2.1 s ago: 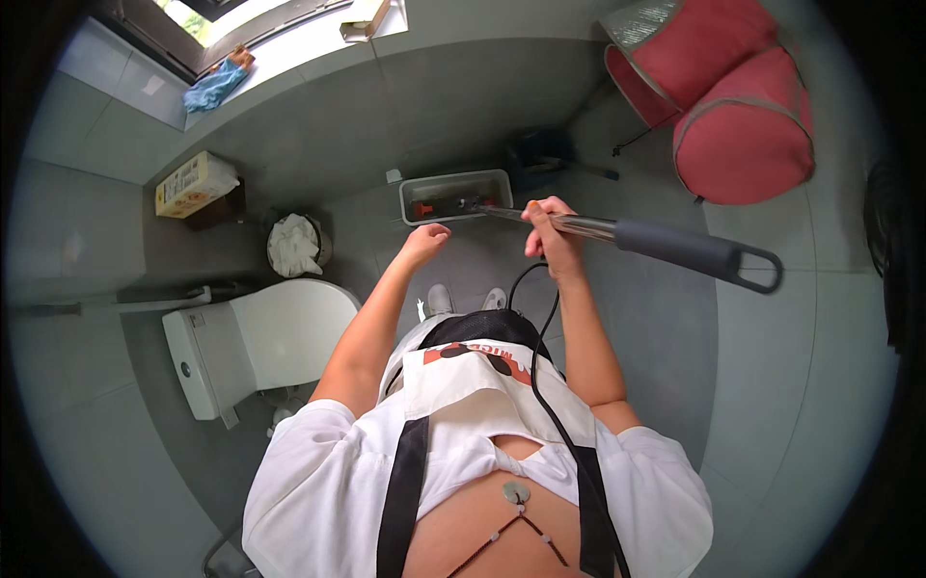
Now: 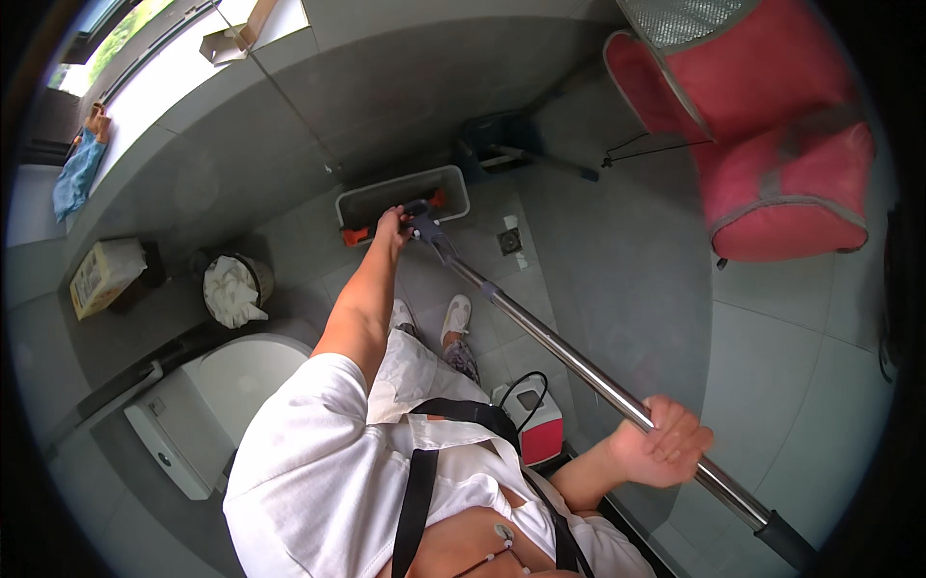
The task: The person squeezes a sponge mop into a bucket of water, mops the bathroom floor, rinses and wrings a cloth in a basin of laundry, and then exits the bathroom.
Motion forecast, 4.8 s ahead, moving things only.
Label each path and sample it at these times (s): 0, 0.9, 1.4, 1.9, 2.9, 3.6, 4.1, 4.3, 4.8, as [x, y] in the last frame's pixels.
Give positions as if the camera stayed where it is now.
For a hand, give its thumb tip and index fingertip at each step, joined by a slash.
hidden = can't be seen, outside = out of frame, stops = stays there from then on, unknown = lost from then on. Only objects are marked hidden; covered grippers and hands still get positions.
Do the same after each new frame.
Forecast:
sponge mop with metal handle: [506, 303] [511, 293] [502, 290] [520, 294] [452, 278] [460, 280] [457, 273] [453, 275] [456, 289]
left hand: [398, 204]/[402, 205] [391, 242]/[396, 240] [388, 267]/[394, 262] [389, 275]/[394, 270] [421, 263]/[415, 258] [430, 240]/[423, 241] [433, 230]/[427, 224] [428, 239]/[423, 225] [431, 286]/[432, 257]
right hand: [693, 444]/[677, 456] [605, 324]/[602, 325] [476, 274]/[458, 288] [463, 273]/[470, 241] [453, 293]/[462, 288] [474, 306]/[482, 296] [468, 305]/[476, 295] [460, 306]/[468, 295] [461, 315]/[470, 301]

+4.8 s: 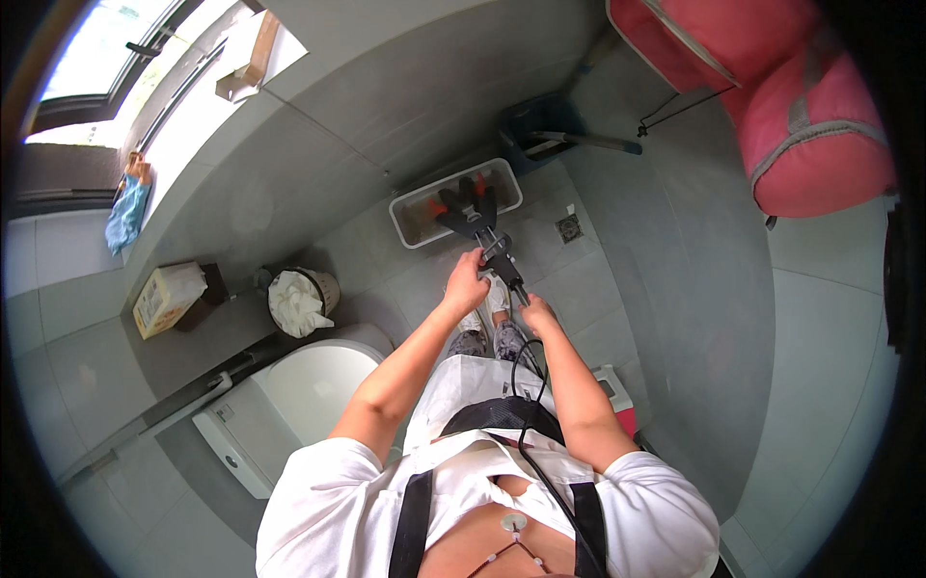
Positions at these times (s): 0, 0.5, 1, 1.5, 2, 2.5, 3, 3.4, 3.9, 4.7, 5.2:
sponge mop with metal handle: [512, 280] [512, 304] [529, 312] [545, 322] [548, 325] [552, 317] [554, 314] [553, 315] [555, 319] [537, 312] [534, 353]
left hand: [483, 279]/[482, 251] [486, 311]/[494, 280] [507, 337]/[514, 306] [528, 349]/[533, 320] [536, 358]/[540, 332] [550, 361]/[556, 335] [546, 371]/[552, 348] [547, 367]/[554, 344] [550, 366]/[559, 341] [493, 343]/[468, 322] [477, 408]/[471, 393]
right hand: [522, 307]/[529, 292] [511, 319]/[513, 316] [525, 325]/[530, 324] [536, 328]/[542, 332] [538, 328]/[547, 335] [536, 323]/[542, 328] [548, 316]/[552, 317] [551, 301]/[546, 315] [546, 306]/[544, 314] [561, 350]/[565, 347] [574, 379]/[576, 373]

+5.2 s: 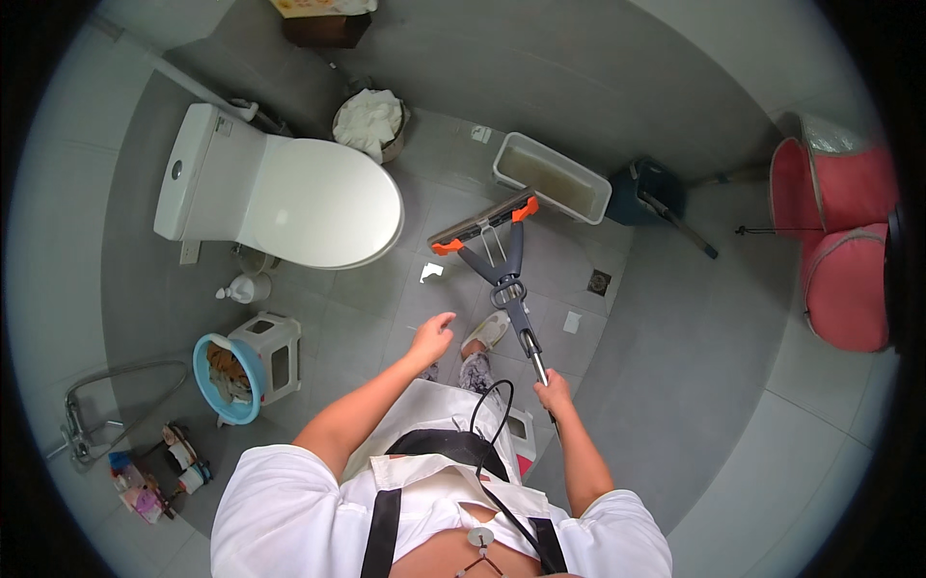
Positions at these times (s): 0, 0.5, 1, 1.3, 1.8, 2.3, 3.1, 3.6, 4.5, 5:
sponge mop with metal handle: [524, 332] [501, 326] [557, 330] [556, 325] [550, 321] [549, 315] [566, 331] stops
white rectangular mop bucket: [551, 178] [551, 178] [551, 178] [551, 178] [551, 178] [551, 178] [541, 172] [546, 174] [528, 184] [493, 189]
left hand: [446, 330]/[451, 313] [394, 349]/[399, 338] [483, 274]/[484, 273] [508, 232]/[509, 234] [530, 220]/[529, 218] [524, 209]/[525, 208] [516, 171]/[514, 174] [518, 171]/[515, 174] [495, 186]/[495, 188] [454, 200]/[454, 200]
right hand: [538, 383]/[543, 379] [499, 367]/[503, 368] [543, 368]/[548, 371] [540, 362]/[546, 364] [538, 343]/[543, 349] [536, 336]/[538, 343] [547, 351]/[549, 357] [559, 343]/[562, 353] [554, 343]/[557, 351] [563, 351]/[567, 357]

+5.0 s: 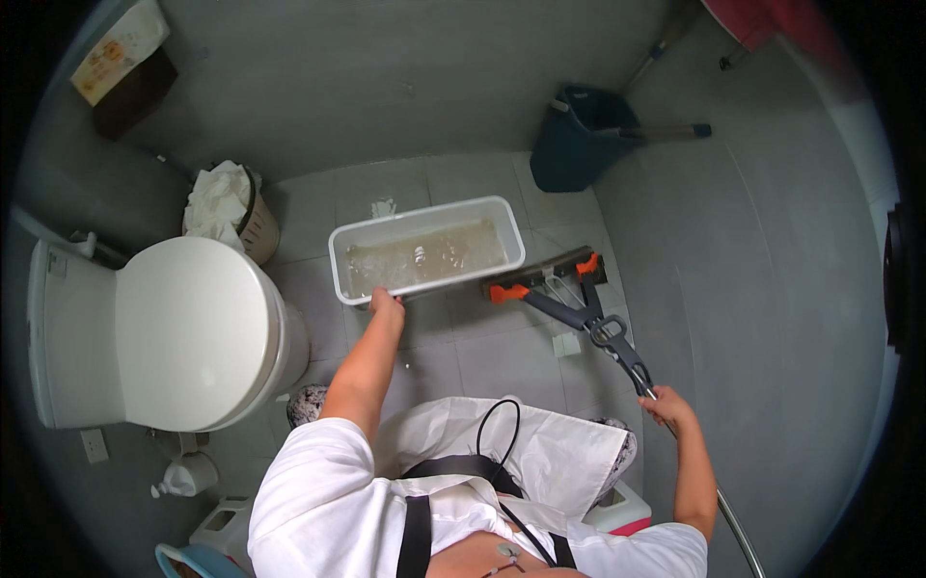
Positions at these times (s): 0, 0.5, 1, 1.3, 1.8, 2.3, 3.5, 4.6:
sponge mop with metal handle: [631, 364] [638, 364] [631, 330] [584, 300] [501, 267] [457, 260] [550, 283] [593, 294]
white rectangular mop bucket: [427, 250] [397, 301] [403, 331] [407, 333] [424, 359] stops
left hand: [382, 288]/[383, 290] [352, 339]/[350, 336] [362, 368]/[366, 369] [369, 376]/[374, 376] [391, 368]/[399, 368] [375, 335]/[365, 327] [407, 323]/[402, 314] [424, 333]/[422, 324]
right hand: [640, 402]/[650, 405] [652, 401]/[662, 400] [646, 380]/[657, 380] [604, 344]/[617, 349] [528, 296]/[544, 303] [472, 276]/[490, 279] [566, 296]/[576, 314] [597, 317]/[597, 335]

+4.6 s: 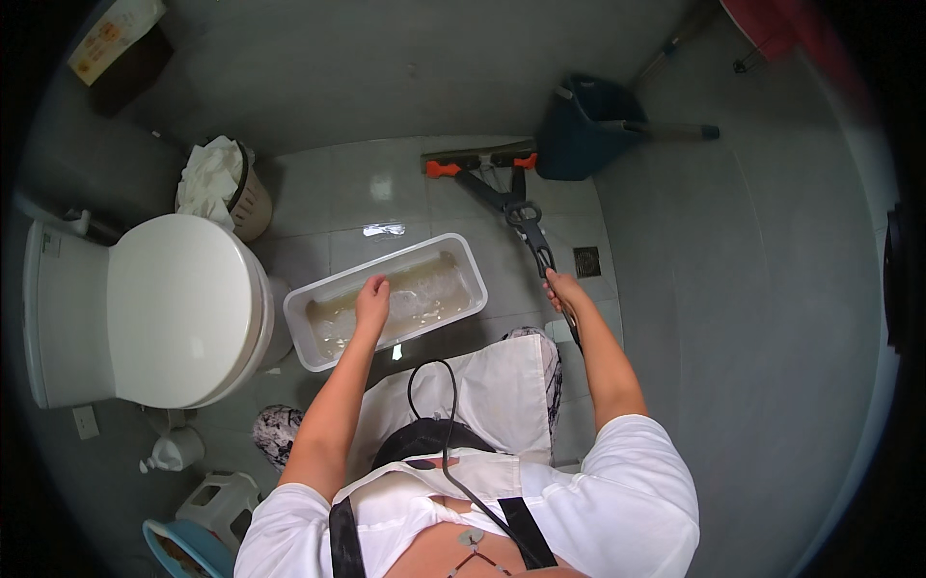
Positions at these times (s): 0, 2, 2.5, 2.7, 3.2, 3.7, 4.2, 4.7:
sponge mop with metal handle: [540, 249] [599, 377] [599, 312] [596, 367] [592, 371] [581, 343] [598, 405] [574, 346]
left hand: [384, 281]/[382, 276] [415, 285]/[415, 279] [404, 286]/[403, 280] [409, 288]/[408, 283] [411, 292]/[411, 286] [380, 312]/[381, 309] [317, 327]/[295, 321] [330, 348]/[331, 354]
right hand: [545, 269]/[546, 286] [602, 405]/[593, 420] [603, 335]/[595, 350] [596, 397]/[586, 411] [592, 405]/[585, 418] [588, 379]/[585, 395] [595, 440]/[592, 453] [582, 409]/[586, 417]

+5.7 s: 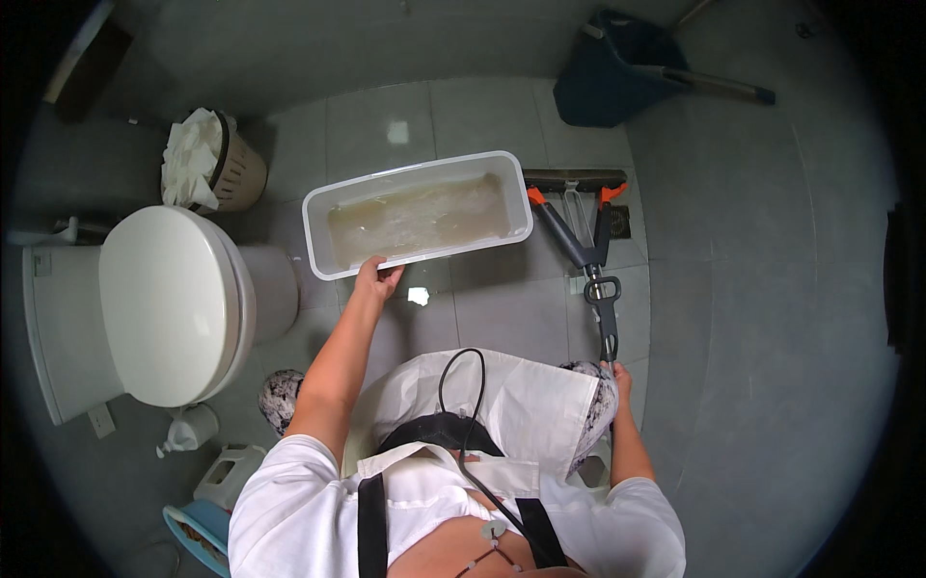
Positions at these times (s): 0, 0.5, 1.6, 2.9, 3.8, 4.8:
sponge mop with metal handle: [606, 321] [604, 311] [609, 319] [600, 295] [591, 270] [446, 330]
white rectangular mop bucket: [417, 214] [425, 166] [436, 77] [422, 68] [395, 23] [395, 23]
left hand: [383, 256]/[386, 255] [388, 203]/[392, 203] [416, 117]/[425, 127] [405, 119]/[401, 107] [410, 295]/[415, 285] [314, 402]/[319, 385]
right hand: [604, 364]/[607, 376] [601, 351]/[605, 364] [612, 365]/[618, 376] [601, 347]/[608, 361] [597, 347]/[599, 327] [505, 495]/[514, 487]

